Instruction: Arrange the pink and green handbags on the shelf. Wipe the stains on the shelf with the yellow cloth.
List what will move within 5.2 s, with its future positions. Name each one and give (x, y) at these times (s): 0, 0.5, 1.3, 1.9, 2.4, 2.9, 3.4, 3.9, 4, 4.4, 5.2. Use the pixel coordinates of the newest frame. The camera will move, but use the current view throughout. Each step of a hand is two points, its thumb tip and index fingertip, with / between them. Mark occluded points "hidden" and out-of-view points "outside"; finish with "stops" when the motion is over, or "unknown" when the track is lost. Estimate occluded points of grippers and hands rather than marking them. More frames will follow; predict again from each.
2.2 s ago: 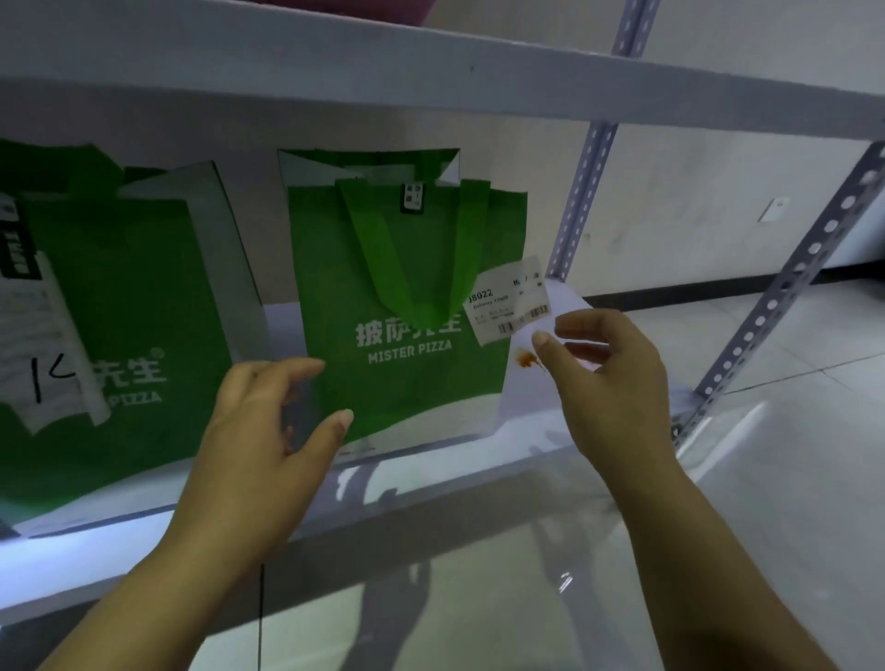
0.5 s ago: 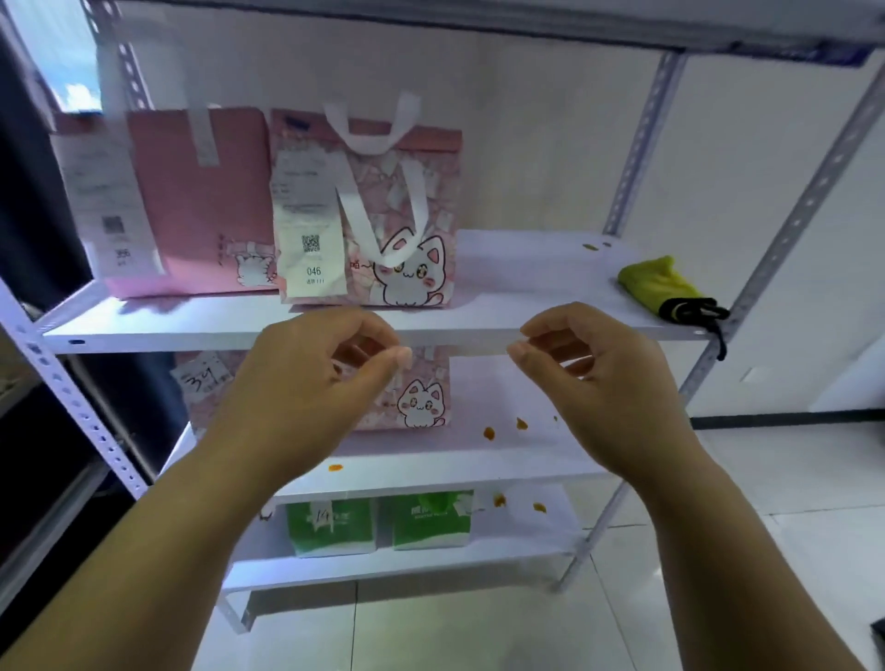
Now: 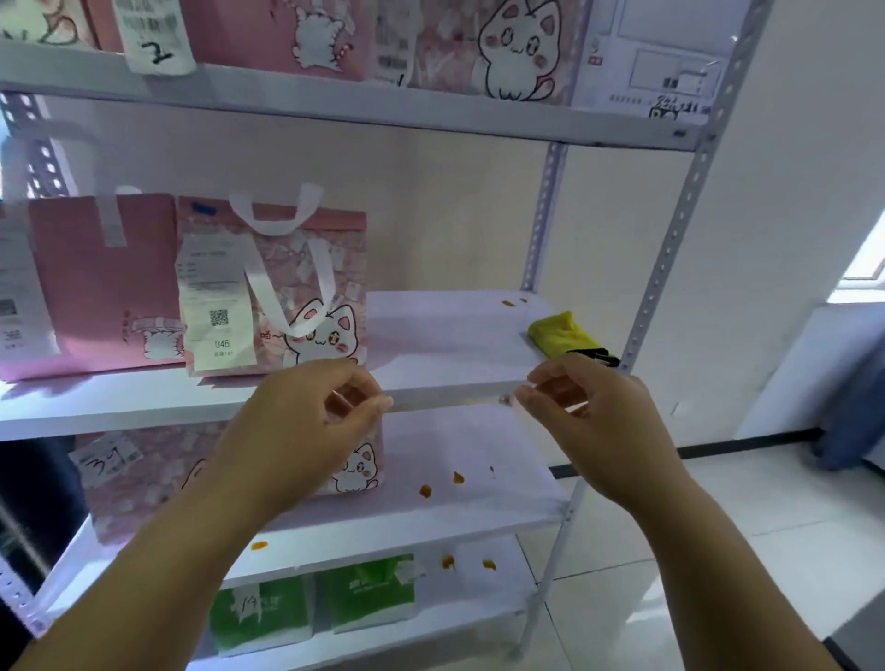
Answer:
yellow cloth with black trim: (568, 340) (568, 340) (559, 338) (562, 309) (676, 108) (685, 23) (684, 63) (639, 112) (635, 114) (651, 122) (643, 121)
left hand: (391, 399)/(385, 407) (497, 326)/(496, 331) (497, 326)/(495, 330) (497, 289)/(494, 293) (556, 139)/(545, 134) (562, 78)/(549, 77) (592, 103)/(592, 87) (583, 124)/(581, 124) (612, 101)/(610, 105) (608, 103)/(610, 104) (560, 146)/(572, 131)
right hand: (517, 389)/(524, 383) (575, 320)/(578, 315) (548, 345)/(562, 334) (566, 314)/(559, 287) (661, 129)/(673, 71) (675, 41)/outside (676, 68)/(674, 49) (631, 105)/(650, 110) (619, 107)/(628, 118) (624, 102)/(625, 113) (612, 97)/(611, 112)

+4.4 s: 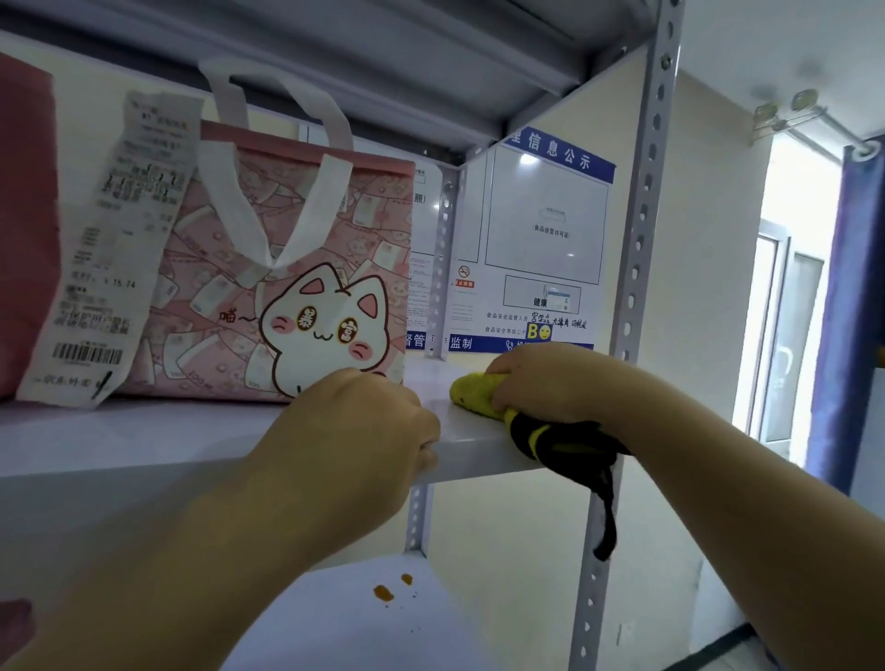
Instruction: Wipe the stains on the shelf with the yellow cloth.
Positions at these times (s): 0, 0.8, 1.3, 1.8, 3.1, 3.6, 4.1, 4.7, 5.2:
yellow cloth with black trim: (528, 419) (517, 416) (537, 444) (434, 426) (69, 500) outside (33, 482) outside outside
left hand: (456, 433)/(464, 417) (389, 494)/(400, 485) (424, 466)/(433, 441) (118, 595)/(130, 541) outside outside outside outside outside
right hand: (488, 392)/(493, 396) (470, 385)/(475, 392) (517, 399)/(495, 363) (418, 390)/(400, 322) outside/(10, 409) outside outside outside outside

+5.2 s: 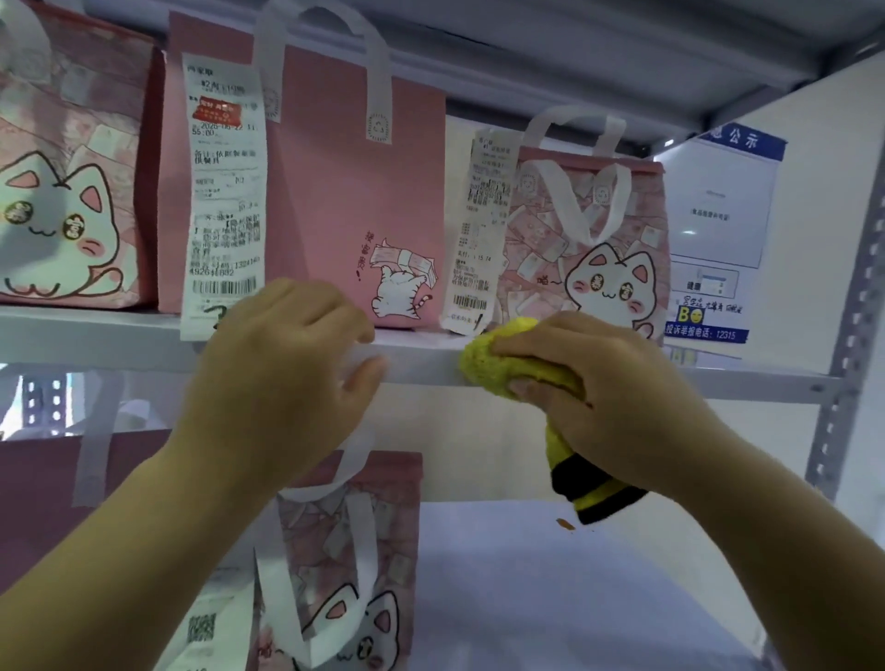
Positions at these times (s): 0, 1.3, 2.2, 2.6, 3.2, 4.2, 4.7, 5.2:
yellow cloth with black trim: (550, 408) (626, 605) (614, 556) (551, 550) (538, 540) (533, 573) (589, 617) (619, 639)
left hand: (371, 355)/(348, 345) (582, 637)/(548, 599) (568, 634)/(534, 593) (571, 630)/(536, 591) (571, 631)/(534, 591) (558, 636)/(523, 631) outside outside
right hand: (511, 374)/(484, 342) (615, 587)/(602, 564) (613, 550)/(602, 532) (549, 549)/(534, 530) (530, 544)/(513, 525) (526, 573)/(507, 558) (580, 612)/(555, 594) (608, 646)/(587, 601)

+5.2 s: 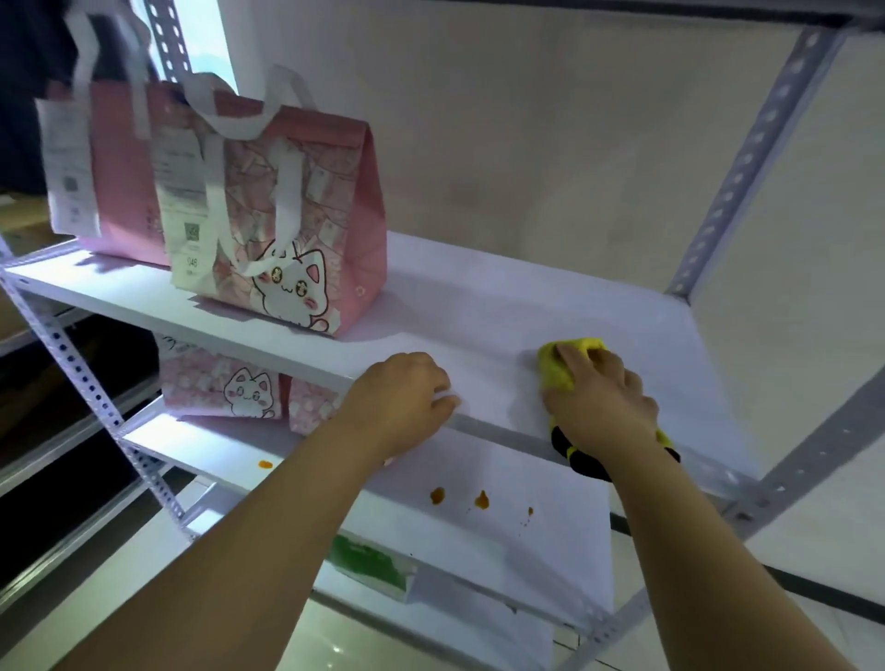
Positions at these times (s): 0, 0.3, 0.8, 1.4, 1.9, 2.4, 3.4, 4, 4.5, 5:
yellow cloth with black trim: (574, 387) (521, 389) (416, 404) (338, 526) (473, 586) (552, 540) (465, 488) (417, 500) (434, 493) (535, 535)
left hand: (455, 392)/(437, 396) (420, 391)/(411, 388) (320, 419)/(321, 409) (259, 538)/(263, 536) (383, 583)/(383, 565) (417, 565)/(395, 517) (409, 552)/(401, 509) (384, 558)/(380, 508) (380, 549)/(381, 507) (390, 551)/(386, 510)
right hand: (552, 384)/(560, 348) (510, 376)/(494, 352) (407, 392)/(392, 360) (331, 524)/(328, 488) (474, 581)/(471, 552) (538, 530)/(563, 518) (449, 486)/(461, 461) (405, 509)/(406, 481) (419, 505)/(423, 472) (523, 538)/(536, 506)

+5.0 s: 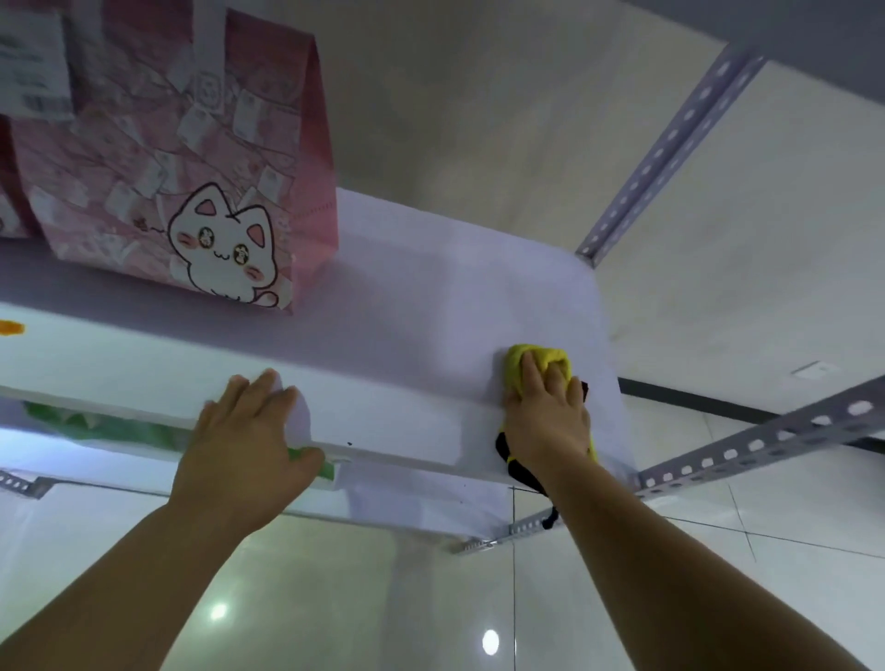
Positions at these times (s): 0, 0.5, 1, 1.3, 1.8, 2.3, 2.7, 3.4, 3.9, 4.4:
yellow cloth with black trim: (536, 387) (542, 342) (395, 379) (425, 441) (235, 413) (112, 343) outside (43, 366) (14, 364) (201, 453)
left hand: (318, 444)/(300, 381) (350, 410)/(354, 374) (339, 430)/(347, 396) (329, 491)/(332, 445) (69, 511)/(92, 454) outside outside outside outside outside
right hand: (520, 394)/(533, 350) (529, 334)/(541, 308) (382, 394)/(365, 359) (428, 448)/(398, 418) (229, 410)/(215, 362) (87, 344)/(109, 301) outside (45, 375)/(29, 338) (28, 380)/outside (224, 468)/(189, 435)

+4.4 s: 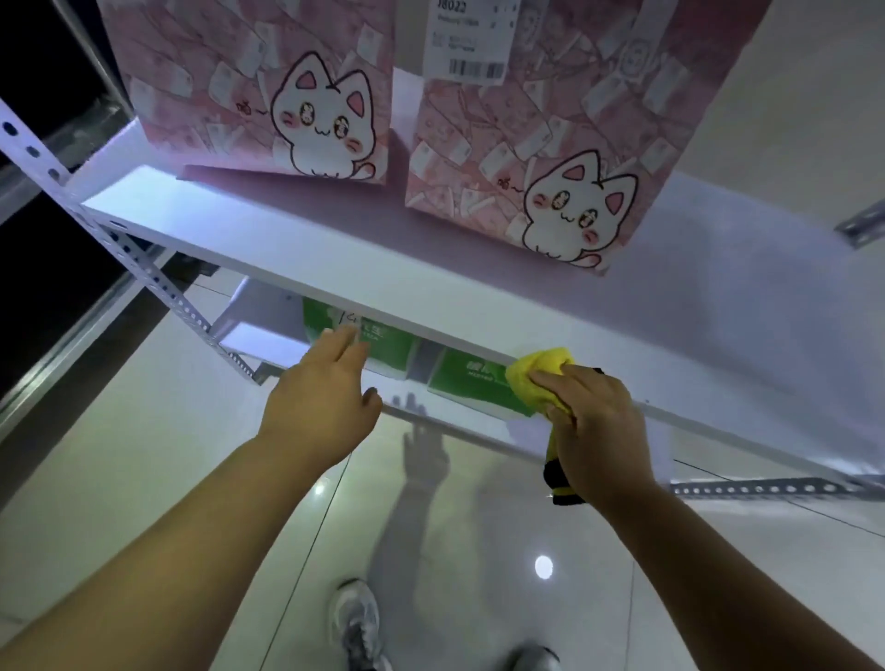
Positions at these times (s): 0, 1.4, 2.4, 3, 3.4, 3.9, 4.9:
yellow cloth with black trim: (545, 396) (636, 459) (633, 424) (583, 407) (586, 373) (589, 357) (631, 414)
left hand: (372, 382)/(366, 333) (565, 460)/(559, 431) (555, 457)/(554, 429) (556, 457)/(546, 432) stops
right hand: (563, 411)/(536, 379) (638, 465)/(644, 440) (633, 420)/(637, 400) (575, 415)/(577, 389) (575, 376)/(578, 354) (583, 355)/(586, 341) (616, 416)/(627, 393)

